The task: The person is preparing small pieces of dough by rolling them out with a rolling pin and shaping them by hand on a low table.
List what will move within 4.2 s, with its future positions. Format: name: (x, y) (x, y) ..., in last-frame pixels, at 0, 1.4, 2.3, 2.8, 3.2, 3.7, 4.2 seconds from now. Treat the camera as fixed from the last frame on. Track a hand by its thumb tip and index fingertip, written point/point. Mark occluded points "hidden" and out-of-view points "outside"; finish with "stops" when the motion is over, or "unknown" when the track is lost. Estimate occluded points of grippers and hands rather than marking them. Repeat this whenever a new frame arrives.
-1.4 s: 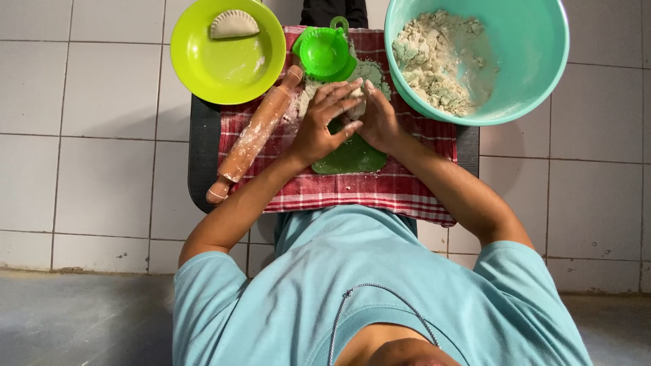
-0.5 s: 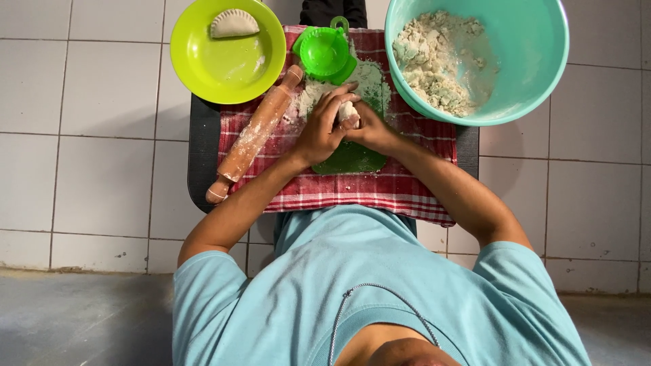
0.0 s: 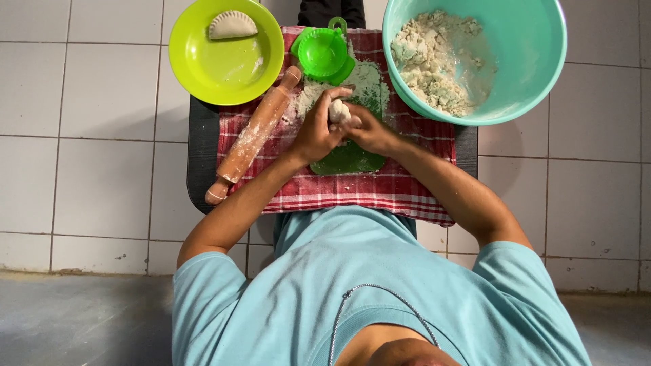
small piece of white dough: (340, 111) (331, 107) (339, 107) (337, 107) (328, 106) (318, 113) (314, 114)
left hand: (359, 119)/(349, 94) (344, 103)/(339, 101) (333, 104)/(350, 76) (338, 102)/(350, 92) (309, 82)/(327, 83) (298, 79)/(313, 83) (276, 73)/(297, 85)
right hand: (338, 127)/(334, 111) (343, 125)/(339, 125) (338, 127)/(330, 119) (335, 124)/(333, 113) (340, 110)/(325, 109) (329, 127)/(335, 136) (329, 140)/(324, 132)

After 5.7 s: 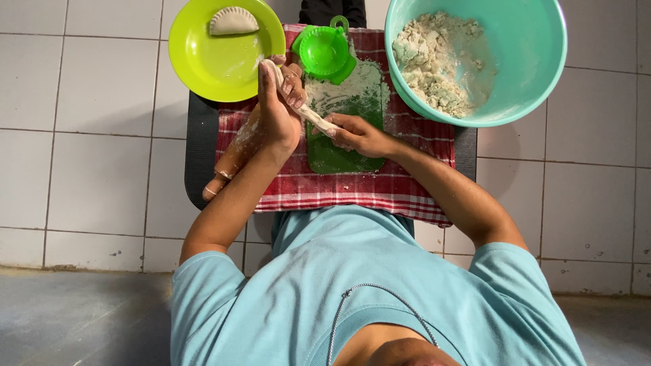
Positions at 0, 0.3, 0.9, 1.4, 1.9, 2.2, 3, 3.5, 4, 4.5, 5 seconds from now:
small piece of white dough: (303, 108) (301, 107) (307, 103) (312, 99) (340, 99) (347, 108) (345, 91) (332, 93) (335, 97) (338, 94) (345, 104)
left hand: (262, 68)/(283, 67) (259, 68)/(283, 63) (258, 67)/(277, 63) (259, 67)/(282, 67) (340, 99)/(343, 77) (355, 120)/(353, 107) (348, 107)/(336, 72) (332, 91)/(328, 62) (328, 87)/(337, 73) (326, 87)/(322, 57) (339, 115)/(350, 80)
right hand: (333, 133)/(320, 130) (332, 135)/(316, 130) (345, 118)/(325, 121) (355, 98)/(331, 111) (360, 93)/(334, 98) (363, 89)/(334, 93) (369, 85)/(349, 93) (344, 112)/(333, 110) (343, 107)/(333, 99) (345, 104)/(332, 91) (370, 83)/(337, 91)

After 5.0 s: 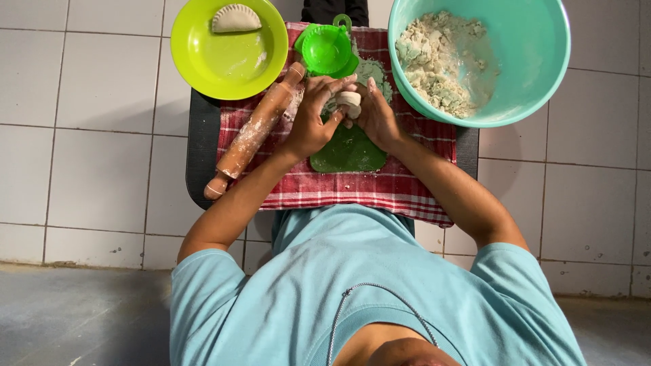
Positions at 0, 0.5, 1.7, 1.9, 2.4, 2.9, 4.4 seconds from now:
small piece of white dough: (348, 103) (350, 102) (344, 103) (329, 93) (309, 101) (350, 110) (347, 101)
left hand: (341, 114)/(353, 79) (349, 119)/(352, 68) (347, 108)/(347, 90) (319, 91)/(334, 80) (296, 76)/(313, 103) (359, 117)/(355, 80) (353, 114)/(353, 83)
right hand: (372, 82)/(339, 90) (353, 96)/(338, 87) (378, 76)/(342, 68) (386, 74)/(342, 70) (386, 73)/(339, 73) (361, 95)/(336, 94) (381, 80)/(344, 69)

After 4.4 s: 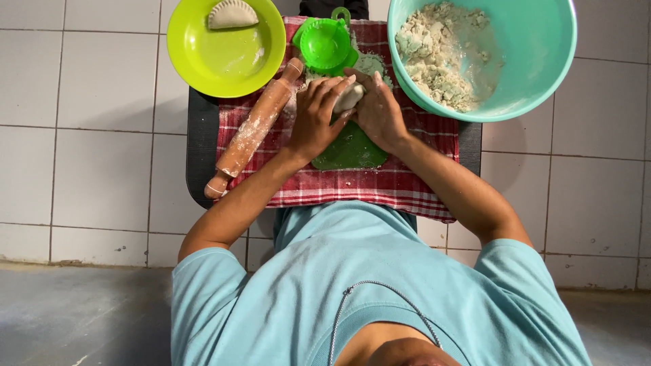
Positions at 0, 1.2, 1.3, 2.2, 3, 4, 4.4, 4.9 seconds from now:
small piece of white dough: (348, 98) (322, 71) (322, 72) (316, 82) (317, 82) (318, 83) (318, 83) (328, 90)
left hand: (354, 110)/(353, 80) (314, 77)/(313, 54) (314, 78)/(312, 54) (343, 93)/(311, 52) (344, 94)/(315, 56) (348, 98)/(317, 58) (331, 88)/(315, 58) (339, 98)/(330, 64)
right hand: (382, 75)/(344, 65) (349, 96)/(344, 67) (350, 96)/(343, 71) (362, 91)/(344, 63) (371, 82)/(341, 66) (365, 87)/(336, 72) (351, 90)/(344, 74) (343, 102)/(333, 80)

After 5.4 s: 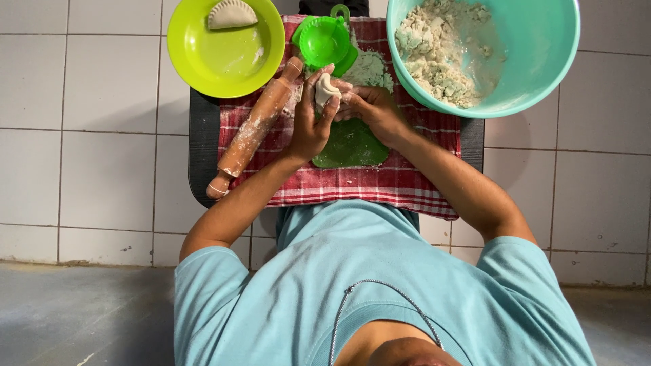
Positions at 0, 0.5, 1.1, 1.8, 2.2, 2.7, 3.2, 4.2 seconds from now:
small piece of white dough: (327, 90) (344, 108) (352, 114) (358, 98) (355, 100) (335, 91) (312, 75) (353, 97)
left hand: (335, 99)/(331, 69) (354, 124)/(347, 72) (331, 96)/(327, 67) (371, 122)/(349, 70) (371, 120)/(350, 72) (341, 98)/(339, 82) (319, 83)/(318, 67) (365, 116)/(344, 66)
right hand: (346, 98)/(335, 95) (355, 96)/(338, 95) (351, 104)/(337, 92) (420, 77)/(344, 69) (371, 89)/(346, 71) (378, 74)/(335, 84) (390, 64)/(338, 79) (359, 95)/(342, 87)

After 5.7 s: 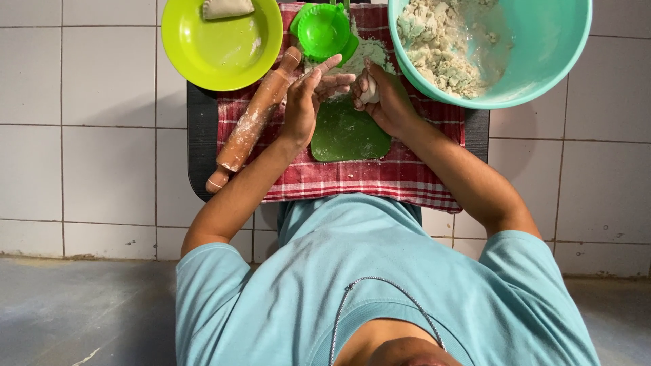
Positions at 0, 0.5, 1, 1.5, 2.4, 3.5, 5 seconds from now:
small piece of white dough: (369, 89) (367, 89) (366, 90) (365, 91) (364, 88) (342, 99) (349, 77)
left hand: (316, 72)/(340, 59) (327, 75)/(337, 65) (321, 72)/(340, 63) (332, 80)/(341, 59) (310, 72)/(344, 59) (348, 94)/(349, 93) (340, 99)/(342, 55)
right hand: (370, 59)/(369, 88) (369, 61)/(362, 85) (368, 61)/(361, 86) (368, 61)/(359, 85) (368, 65)/(352, 75) (366, 74)/(331, 73) (354, 79)/(346, 78)

